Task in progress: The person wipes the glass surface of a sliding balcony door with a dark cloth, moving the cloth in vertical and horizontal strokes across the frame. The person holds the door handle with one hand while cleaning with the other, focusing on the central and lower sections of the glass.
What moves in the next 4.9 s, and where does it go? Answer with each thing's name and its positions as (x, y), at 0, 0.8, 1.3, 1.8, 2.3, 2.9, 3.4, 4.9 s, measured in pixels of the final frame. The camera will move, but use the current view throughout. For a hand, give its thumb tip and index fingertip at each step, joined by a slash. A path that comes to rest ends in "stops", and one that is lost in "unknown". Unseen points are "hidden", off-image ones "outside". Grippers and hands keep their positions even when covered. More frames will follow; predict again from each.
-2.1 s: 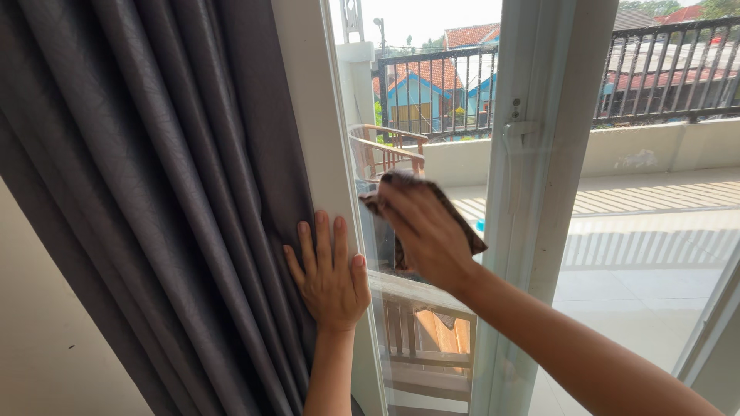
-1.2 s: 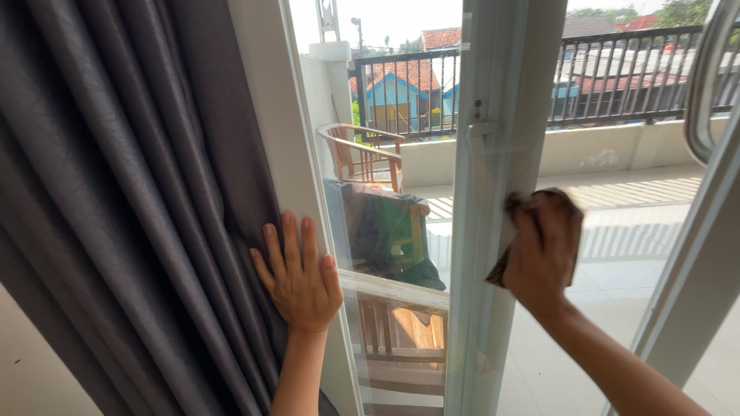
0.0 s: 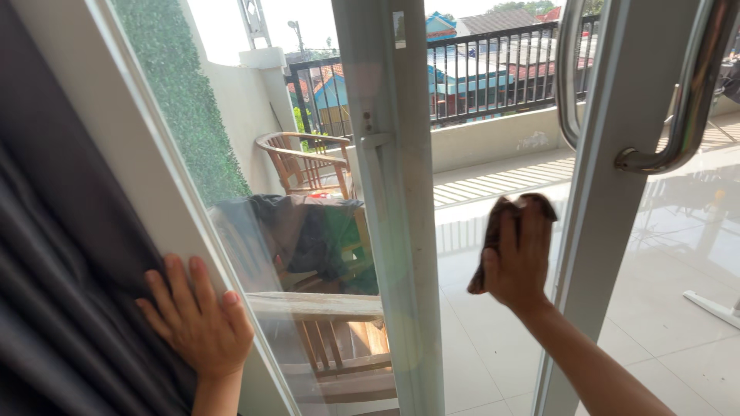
dark brown patterned cloth: (513, 238) (375, 250) (299, 284) (441, 242) (543, 227) (448, 230) (284, 262) (477, 205)
right hand: (492, 247)/(507, 212) (342, 270)/(351, 227) (267, 319)/(253, 281) (407, 262)/(410, 221) (509, 239)/(530, 201) (413, 245)/(428, 205) (251, 299)/(242, 257) (444, 216)/(476, 174)

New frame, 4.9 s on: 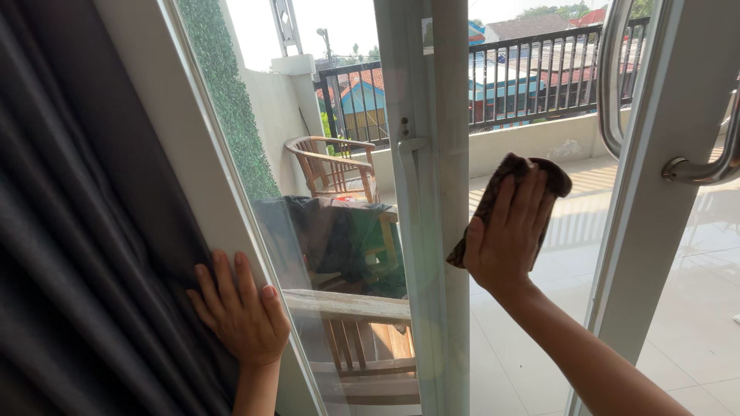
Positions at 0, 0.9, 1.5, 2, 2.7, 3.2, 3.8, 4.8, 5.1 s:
dark brown patterned cloth: (511, 208) (337, 272) (585, 216) (533, 156) (276, 158) (312, 250) (552, 243) (316, 243) (314, 277)
right hand: (478, 218)/(511, 178) (314, 304)/(296, 268) (552, 230)/(579, 189) (493, 165)/(532, 119) (239, 187)/(228, 130) (280, 276)/(270, 231) (518, 259)/(529, 219) (287, 271)/(280, 229) (290, 308)/(274, 268)

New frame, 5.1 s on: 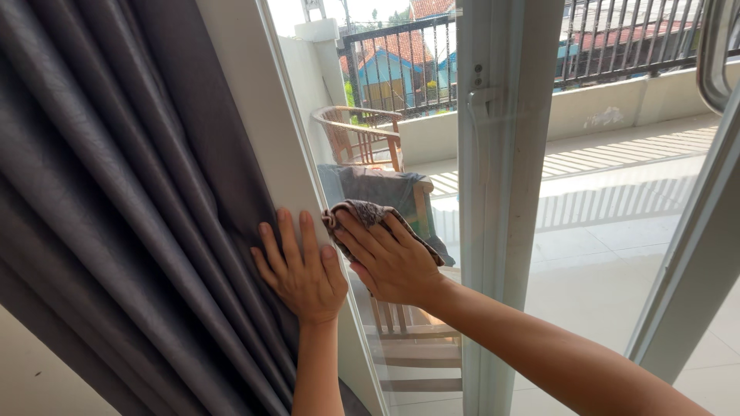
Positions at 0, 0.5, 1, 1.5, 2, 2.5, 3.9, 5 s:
dark brown patterned cloth: (378, 233) (548, 236) (658, 173) (592, 56) (388, 153) (378, 227) (500, 136) (566, 243)
left hand: (325, 247)/(306, 213) (323, 250)/(300, 215) (314, 254)/(290, 219) (317, 254)/(293, 220) (320, 257)/(300, 220) (320, 257)/(301, 221) (317, 260)/(293, 226) (311, 262)/(285, 228)
right hand: (355, 263)/(340, 224) (515, 252)/(525, 217) (616, 185)/(656, 141) (538, 78)/(580, 15) (350, 179)/(349, 123) (354, 260)/(343, 218) (455, 152)/(483, 95) (532, 255)/(546, 217)

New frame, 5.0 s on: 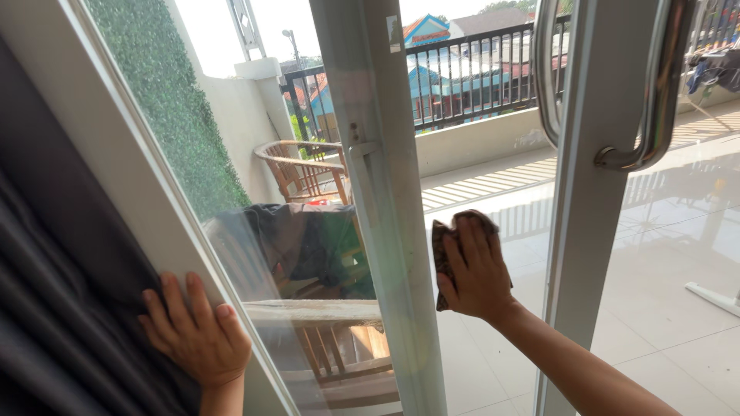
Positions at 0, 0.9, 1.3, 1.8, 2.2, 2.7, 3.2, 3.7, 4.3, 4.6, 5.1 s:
dark brown patterned cloth: (467, 257) (514, 199) (519, 216) (511, 127) (516, 266) (518, 99) (518, 232) (518, 177) (522, 215) (519, 248) (525, 80)
left hand: (221, 307)/(193, 276) (283, 285)/(246, 251) (387, 246)/(374, 203) (408, 233)/(395, 190) (415, 231)/(402, 188) (419, 230)/(407, 187) stops
right hand: (441, 271)/(449, 235) (484, 208)/(518, 171) (484, 222)/(518, 184) (469, 148)/(505, 90) (483, 275)/(511, 237) (477, 117)/(514, 61) (489, 243)/(517, 205) (485, 187)/(512, 141) (491, 227)/(517, 187) (489, 256)/(514, 218) (492, 94)/(517, 37)

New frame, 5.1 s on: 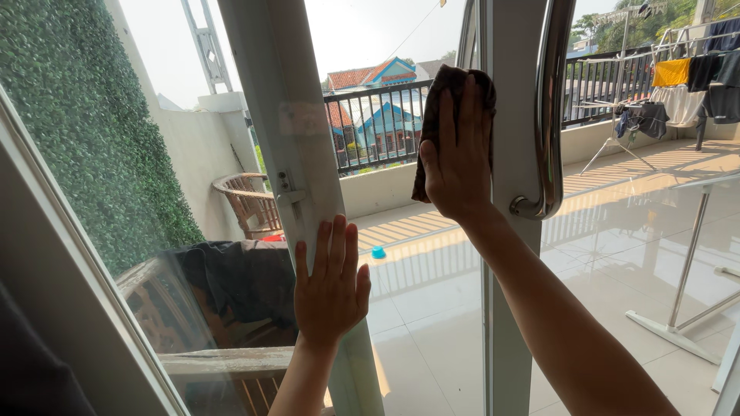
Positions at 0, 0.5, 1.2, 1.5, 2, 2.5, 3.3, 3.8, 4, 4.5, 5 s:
dark brown patterned cloth: (456, 131) (470, 321) (453, 118) (457, 221) (463, 303) (454, 140) (463, 254) (444, 166) (436, 156) (457, 110) (468, 113)
left hand: (361, 265)/(350, 226) (360, 266)/(348, 225) (361, 264)/(349, 223) (359, 263)/(348, 222) (359, 262)/(349, 221) (360, 266)/(349, 226) (359, 278)/(344, 237) (348, 308)/(341, 266) (350, 301)/(338, 251) (369, 317)/(341, 255) (374, 325)/(347, 258)
right hand: (427, 142)/(447, 93) (444, 328)/(465, 294) (423, 127)/(448, 77) (436, 235)/(456, 193) (443, 313)/(459, 274) (428, 148)/(445, 101) (437, 264)/(457, 224) (416, 194)/(419, 146) (416, 191)/(408, 141) (428, 149)/(431, 88) (437, 141)/(437, 100)

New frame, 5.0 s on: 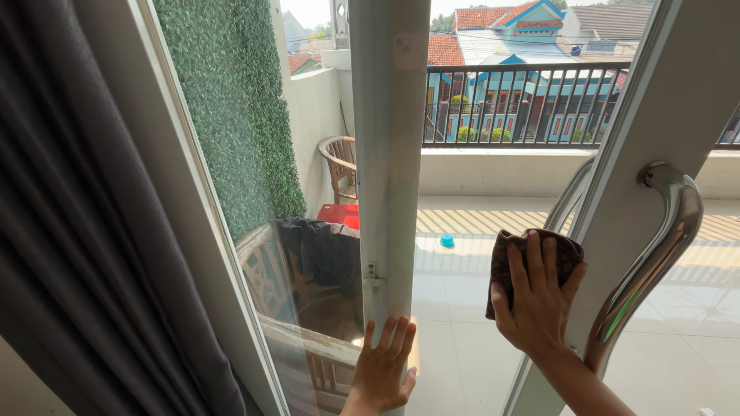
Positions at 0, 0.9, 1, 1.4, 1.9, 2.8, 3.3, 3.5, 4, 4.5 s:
dark brown patterned cloth: (533, 272) (302, 276) (307, 280) (372, 316) (480, 354) (304, 348) (430, 357) (431, 366) (424, 374) (431, 369)
left hand: (415, 372)/(409, 326) (297, 340)/(272, 318) (298, 336)/(275, 316) (279, 331)/(261, 309) (269, 341)/(240, 317) (265, 350)/(244, 307) (354, 367)/(343, 341) (420, 388)/(420, 354) (427, 373)/(412, 359) (404, 357)/(416, 352)
right hand: (499, 284)/(513, 248) (282, 295)/(277, 264) (285, 300)/(281, 272) (355, 329)/(359, 303) (455, 354)/(481, 327) (292, 367)/(283, 343) (413, 361)/(423, 337) (433, 371)/(433, 344) (441, 375)/(436, 351) (443, 372)/(446, 363)

